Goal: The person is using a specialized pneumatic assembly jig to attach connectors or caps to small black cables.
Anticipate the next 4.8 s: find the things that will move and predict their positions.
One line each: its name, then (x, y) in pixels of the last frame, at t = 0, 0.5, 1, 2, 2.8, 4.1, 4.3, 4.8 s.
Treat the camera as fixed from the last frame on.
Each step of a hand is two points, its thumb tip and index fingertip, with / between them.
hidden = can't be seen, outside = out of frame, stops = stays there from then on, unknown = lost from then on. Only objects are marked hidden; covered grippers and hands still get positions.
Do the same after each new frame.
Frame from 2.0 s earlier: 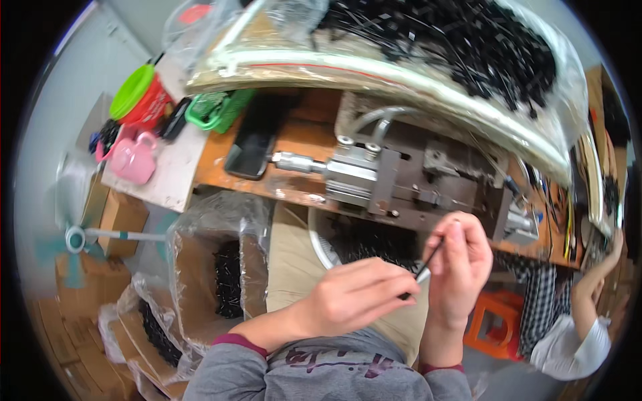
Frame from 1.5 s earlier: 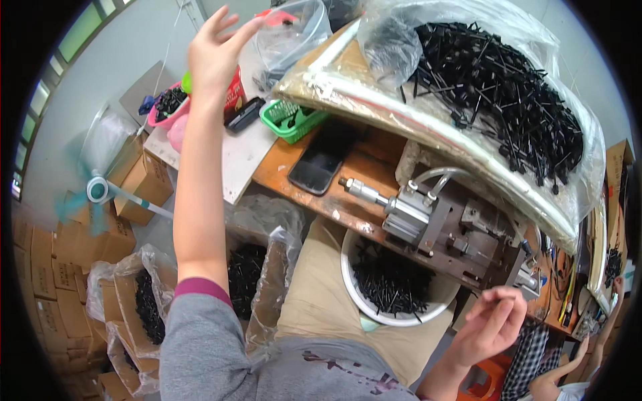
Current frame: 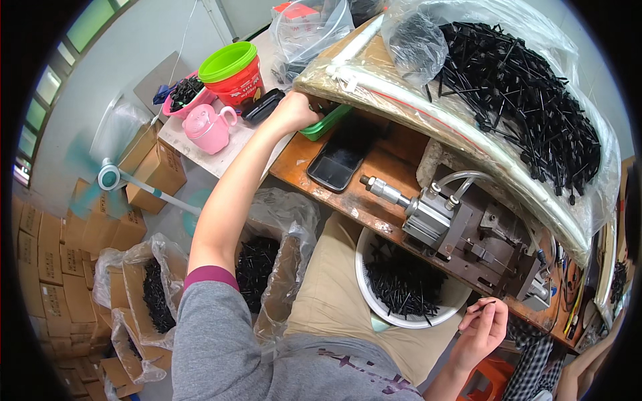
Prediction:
black plastic stem with cap: hidden (316, 126) (450, 307) (456, 309) (479, 249) hidden hidden hidden
bunch of black plastic stems: hidden hidden hidden hidden hidden (482, 306) (532, 294) (512, 306)
black plastic stem with cap: hidden hidden hidden hidden hidden (482, 283) (485, 259) (481, 248)
left hand: (319, 117)/(321, 105) (314, 161)/(318, 135) (412, 338)/(432, 322) (418, 339)/(434, 324) (453, 291)/(464, 280) (475, 287)/(484, 270) (459, 300)/(474, 277) (457, 291)/(466, 276)
right hand: (491, 306)/(481, 304) (475, 300)/(479, 285) (482, 286)/(466, 288) (476, 296)/(466, 290) (521, 154)/(538, 146) (479, 303)/(489, 290) (520, 289)/(513, 293) (507, 294)/(493, 307)

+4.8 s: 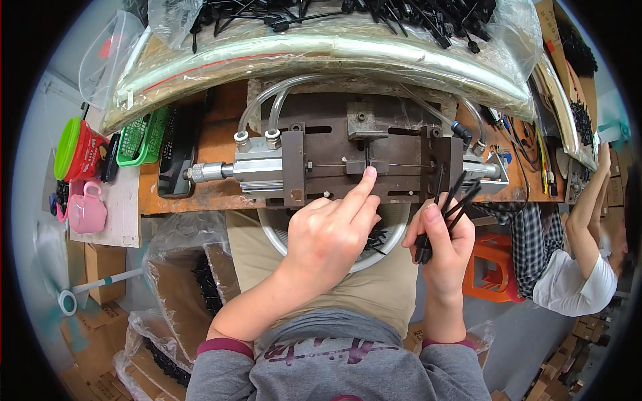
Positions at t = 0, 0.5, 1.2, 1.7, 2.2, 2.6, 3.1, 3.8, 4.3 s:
bunch of black plastic stems: (447, 213) (436, 211) (427, 219) (428, 220) (425, 219) (423, 239) (418, 252) hidden hidden
black plastic stem with cap: (367, 160) (370, 184) hidden hidden hidden hidden hidden hidden hidden
black plastic stem with cap: hidden (391, 199) (368, 177) hidden hidden hidden hidden hidden hidden
black plastic stem with cap: hidden hidden hidden (366, 163) (368, 178) hidden hidden hidden hidden
black plastic stem with cap: hidden hidden hidden hidden hidden (367, 162) (367, 176) hidden hidden
black plastic stem with cap: hidden hidden hidden hidden hidden hidden hidden (367, 181) (366, 160)
black plastic stem with cap: hidden hidden hidden hidden hidden hidden hidden (430, 237) (432, 223)
left hand: (368, 222)/(368, 202) (376, 249)/(376, 228) (388, 267)/(397, 241) (365, 223)/(367, 204) (385, 273)/(396, 251) (368, 224)/(367, 206) (385, 261)/(405, 242) (365, 239)/(372, 214) (367, 225)/(367, 203)
right hand: (430, 202)/(422, 224) (415, 201)/(402, 219) (406, 207)/(397, 217) (414, 209)/(404, 226) (407, 204)/(398, 216) (442, 207)/(411, 247) (446, 214)/(387, 235) (440, 205)/(399, 222) (443, 219)/(418, 232)

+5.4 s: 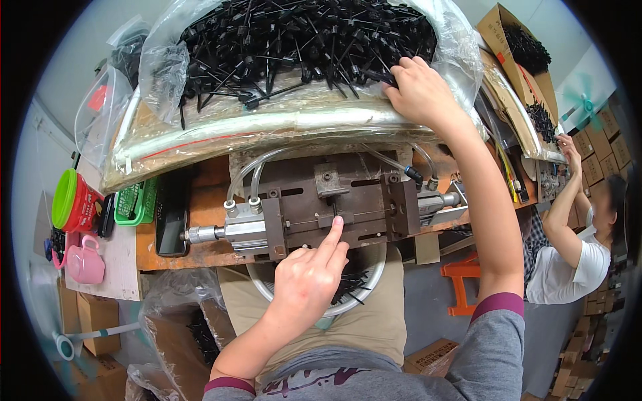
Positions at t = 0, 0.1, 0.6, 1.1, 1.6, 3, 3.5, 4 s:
black plastic stem with cap: (335, 211) (336, 210) (346, 240) hidden hidden hidden hidden hidden
bunch of black plastic stems: (391, 80) (397, 83) (425, 115) (371, 192) (394, 221) (398, 266) stops
black plastic stem with cap: hidden hidden hidden (348, 160) (340, 227) hidden hidden hidden
black plastic stem with cap: hidden hidden hidden hidden hidden (336, 211) (339, 229) hidden
left hand: (339, 264)/(338, 250) (340, 263)/(339, 251) (362, 286)/(354, 262) (352, 212)/(348, 175) (347, 271)/(347, 249) (343, 266)/(344, 248) (371, 316)/(379, 293) (346, 289)/(349, 270)
right hand: (390, 86)/(400, 77) (397, 87)/(405, 80) (403, 104)/(402, 116) (352, 191)/(347, 191) (373, 214)/(372, 217) (394, 238)/(385, 262) (396, 238)/(379, 260) (400, 240)/(382, 256)

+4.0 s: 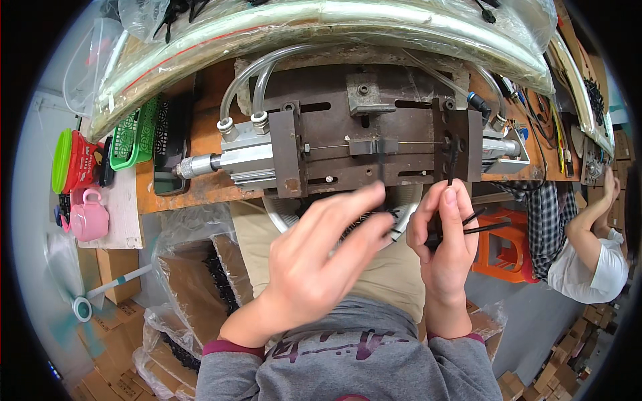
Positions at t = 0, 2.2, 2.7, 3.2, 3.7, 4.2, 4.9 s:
bunch of black plastic stems: (449, 223) (465, 244) (437, 235) hidden hidden hidden hidden
black plastic stem with cap: hidden hidden (402, 236) (369, 160) (373, 138) hidden hidden
black plastic stem with cap: hidden hidden hidden (458, 222) (467, 249) (380, 170) (373, 136)
left hand: (376, 242)/(384, 219) (383, 223)/(391, 199) (393, 254)/(404, 237) (369, 230)/(375, 206) (376, 214)/(380, 189) (381, 243)/(383, 213) (380, 206)/(375, 189)
right hand: (453, 187)/(427, 204) (494, 212)/(437, 199) (459, 197)/(395, 207) (475, 191)/(421, 201) (494, 218)/(429, 205) (442, 50)/(444, 32) outside

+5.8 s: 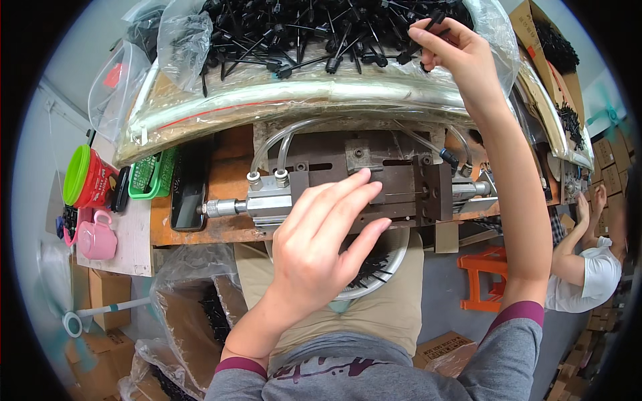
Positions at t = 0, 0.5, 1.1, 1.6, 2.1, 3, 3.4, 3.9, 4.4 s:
black plastic stem with cap: (421, 36) (394, 234) (367, 191) (374, 209) hidden hidden hidden hidden hidden
black plastic stem with cap: hidden (415, 189) (460, 186) (395, 211) (365, 190) hidden hidden hidden hidden
black plastic stem with cap: hidden hidden hidden hidden (351, 49) (356, 199) (366, 188) (367, 189) hidden
bunch of black plastic stems: hidden hidden hidden hidden hidden (351, 68) (357, 67) (435, 31) (431, 151)
left hand: (373, 223)/(372, 188) (377, 275)/(383, 237) (367, 249)/(369, 231) (359, 175)/(362, 148) (331, 60)/(335, 42) (361, 257)/(362, 237) (367, 246)/(367, 231) (368, 246)/(369, 232) (346, 232)/(330, 173)
right hand: (416, 34)/(415, 32) (405, 202)/(398, 199) (488, 206)/(459, 160) (394, 253)/(398, 238) (371, 246)/(375, 234) (370, 63)/(349, 53) (376, 60)/(357, 52) (404, 36)/(403, 21) (421, 148)/(417, 137)

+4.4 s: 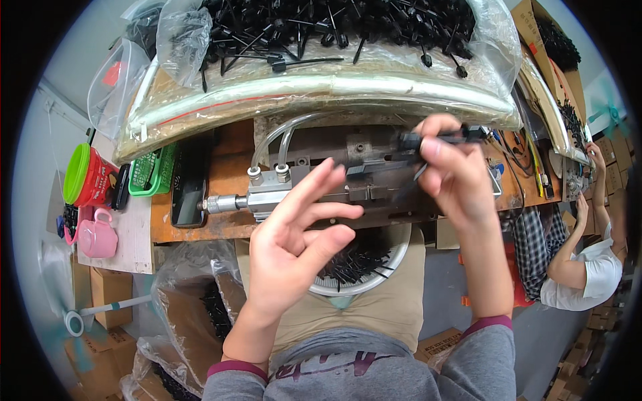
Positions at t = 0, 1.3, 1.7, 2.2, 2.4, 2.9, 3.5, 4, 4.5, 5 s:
bunch of black plastic stems: (433, 145) (421, 248) (430, 247) (467, 235) (444, 232) (450, 224) (430, 256) (407, 290) (444, 241) (444, 235)
black plastic stem with cap: hidden hidden (375, 234) (367, 187) (368, 190) hidden hidden hidden hidden hidden
black plastic stem with cap: hidden hidden hidden hidden hidden hidden hidden (426, 247) (362, 212) (370, 192)
left hand: (349, 226)/(332, 167) (385, 261)/(400, 228) (373, 288)/(375, 252) (368, 241)/(370, 224) (379, 254)/(380, 228) (373, 266)/(381, 242) (392, 269)/(395, 235) (389, 289)/(393, 255) (368, 252)/(363, 236) (370, 244)/(370, 231)
right hand: (424, 142)/(419, 132) (418, 251)/(421, 239) (428, 243)/(430, 236) (448, 230)/(462, 223) (435, 237)/(445, 225) (435, 222)/(458, 215) (408, 265)/(428, 256) (388, 293)/(392, 281) (430, 242)/(450, 233) (441, 239)/(460, 221)

